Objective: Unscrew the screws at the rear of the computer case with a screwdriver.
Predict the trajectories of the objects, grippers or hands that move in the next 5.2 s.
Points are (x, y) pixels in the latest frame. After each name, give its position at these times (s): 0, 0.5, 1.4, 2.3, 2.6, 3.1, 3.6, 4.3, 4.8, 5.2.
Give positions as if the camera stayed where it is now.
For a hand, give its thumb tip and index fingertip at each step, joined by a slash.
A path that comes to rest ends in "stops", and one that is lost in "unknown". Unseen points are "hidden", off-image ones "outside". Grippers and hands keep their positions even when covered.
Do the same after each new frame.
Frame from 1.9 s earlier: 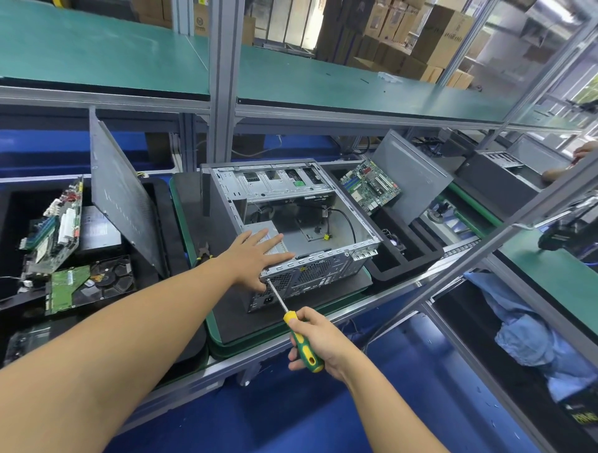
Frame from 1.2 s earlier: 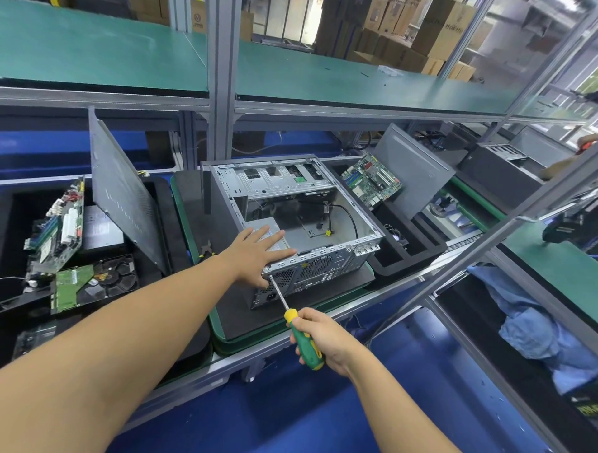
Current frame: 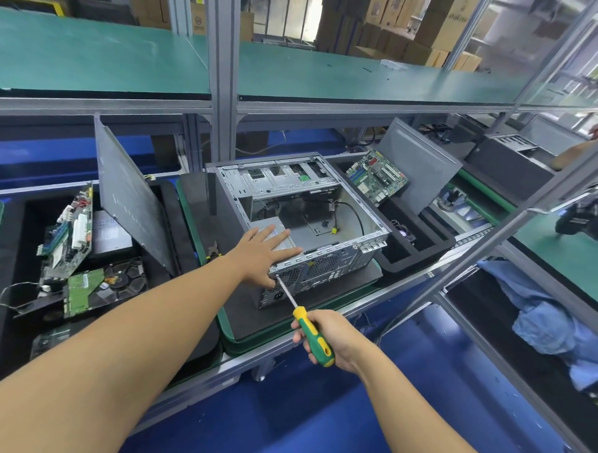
left hand: (273, 280)/(301, 245) (274, 280)/(300, 245) (275, 280)/(297, 244) (269, 279)/(284, 243) (269, 279)/(285, 244) (268, 279)/(285, 243) (268, 279)/(285, 243) (267, 279)/(285, 243) (268, 280)/(286, 243) (258, 280)/(255, 249)
right hand: (305, 319)/(291, 330) (297, 319)/(304, 321) (300, 318)/(291, 327) (301, 321)/(298, 327) (298, 319)/(302, 322) (297, 321)/(302, 325) (303, 320)/(293, 332) (299, 314)/(299, 320) (300, 316)/(295, 328) (296, 321)/(299, 323)

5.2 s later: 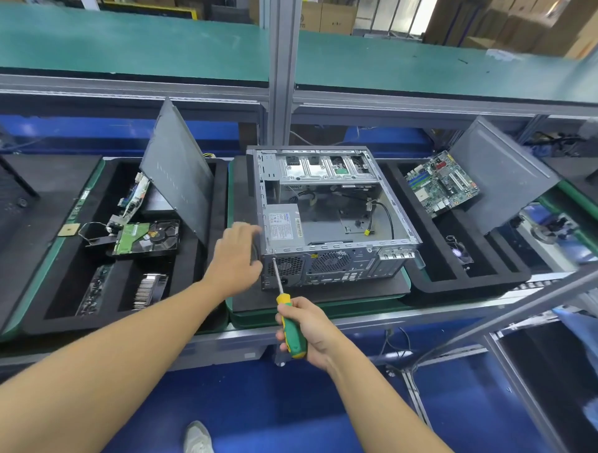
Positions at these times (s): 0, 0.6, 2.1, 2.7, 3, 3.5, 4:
green and yellow screwdriver: (289, 316) (288, 317) (457, 234) (440, 243) (415, 225) (398, 248) (396, 249)
left hand: (255, 260)/(260, 230) (276, 259)/(277, 263) (420, 204)/(416, 220) (425, 188)/(423, 198) (405, 174)/(409, 181) (366, 184)/(371, 188) (350, 201)/(352, 203)
right hand: (277, 308)/(281, 311) (275, 308)/(281, 309) (442, 229)/(442, 234) (433, 245)/(433, 245) (411, 219)/(408, 225) (392, 238)/(397, 244) (400, 238)/(398, 238)

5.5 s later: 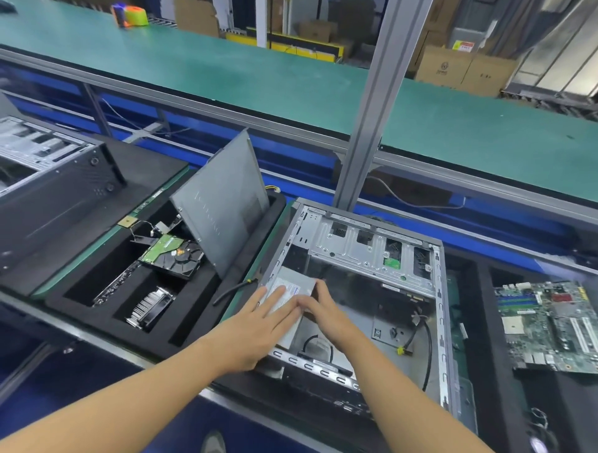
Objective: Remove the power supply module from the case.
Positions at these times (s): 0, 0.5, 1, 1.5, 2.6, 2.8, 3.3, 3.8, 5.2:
gray power supply module: (289, 299) (282, 302) (281, 305) (285, 301) (288, 297) (293, 306) (318, 310) (318, 310) (397, 257)
left hand: (252, 341)/(296, 299) (279, 298)/(272, 253) (277, 257)/(287, 269) (274, 257)/(286, 268) (276, 259)/(283, 270) (277, 257)/(281, 273) (291, 286)/(292, 252) (295, 295)/(299, 267) (275, 271)/(289, 256)
right hand: (293, 297)/(297, 287) (279, 328)/(291, 272) (275, 339)/(276, 268) (284, 331)/(282, 259) (283, 331)/(279, 259) (292, 342)/(290, 265) (319, 351)/(314, 272) (295, 294)/(345, 271) (418, 248)/(398, 258)

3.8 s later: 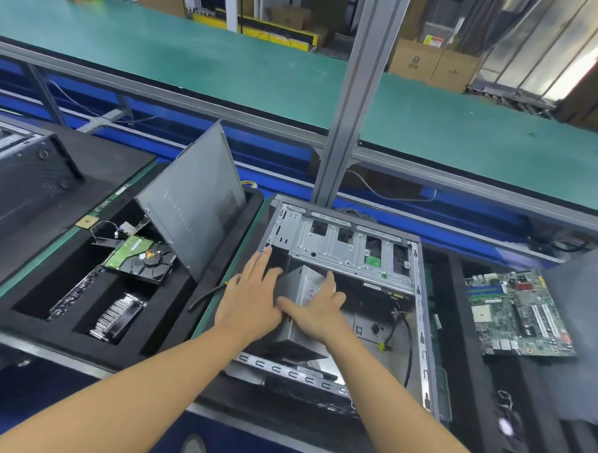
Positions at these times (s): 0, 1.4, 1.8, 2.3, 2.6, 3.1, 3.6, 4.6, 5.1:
gray power supply module: (301, 313) (380, 259) (307, 298) (278, 304) (269, 303) stops
black-handled cutting pliers: (208, 294) (208, 294) (208, 294) (221, 287) (226, 284) (228, 285) (221, 256) (393, 291) (396, 320)
left hand: (277, 299)/(280, 269) (255, 276)/(269, 259) (246, 257)/(261, 256) (229, 262)/(243, 260) (202, 284)/(204, 275) (199, 302)/(198, 298) (199, 262)/(200, 260) (334, 256)/(343, 262) (331, 309)/(314, 282)
right hand: (277, 299)/(327, 271) (402, 250)/(382, 259) (331, 265)/(344, 261) (261, 290)/(298, 261) (259, 282)/(292, 261) (271, 280)/(294, 260) (261, 261)/(265, 250) (380, 278)/(377, 273) (374, 323)/(370, 311)

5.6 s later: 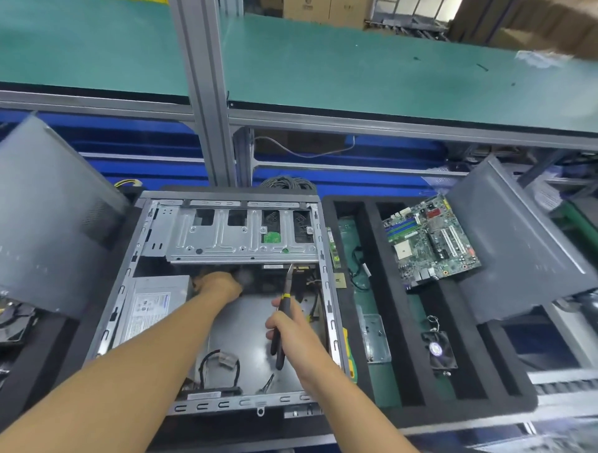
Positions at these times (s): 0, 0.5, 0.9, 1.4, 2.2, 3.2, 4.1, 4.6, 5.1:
black-handled cutting pliers: (283, 316) (287, 314) (267, 318) (255, 321) (258, 318) (252, 307) (252, 309) (252, 314) (233, 282)
left hand: (234, 286)/(221, 284) (228, 314)/(232, 307) (231, 304)/(240, 301) (202, 289)/(216, 301) (218, 301)/(225, 301) (212, 302)/(218, 309) (211, 300)/(222, 306) (208, 293)/(222, 302) (213, 283)/(220, 286)
right hand: (270, 322)/(266, 307) (275, 320)/(273, 311) (262, 322)/(245, 317) (255, 334)/(242, 328) (270, 323)/(271, 329) (270, 313)/(256, 321) (254, 320)/(262, 325) (262, 326)/(265, 327) (237, 299)/(227, 288)

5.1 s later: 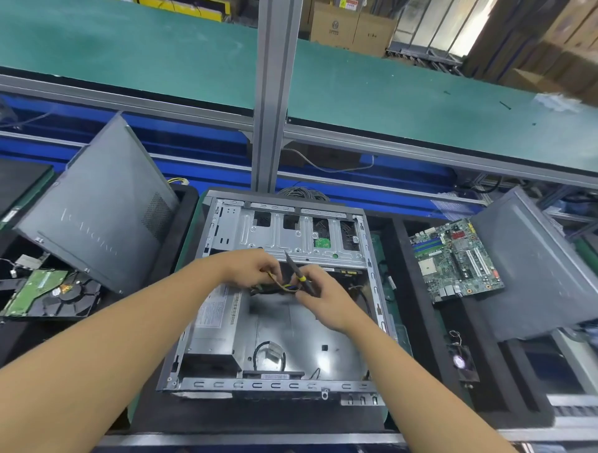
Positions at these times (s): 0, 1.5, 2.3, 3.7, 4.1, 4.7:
gray power supply module: (216, 319) (238, 321) (266, 305) hidden hidden (216, 322)
black-handled cutting pliers: (303, 278) (312, 304) (340, 282) (149, 322) (147, 319) (142, 313)
left hand: (272, 279)/(278, 282) (271, 304)/(265, 290) (275, 320)/(275, 252) unknown
right hand: (297, 294)/(291, 284) (314, 320)/(301, 309) (335, 297)/(330, 283) (154, 295)/(181, 288) unknown

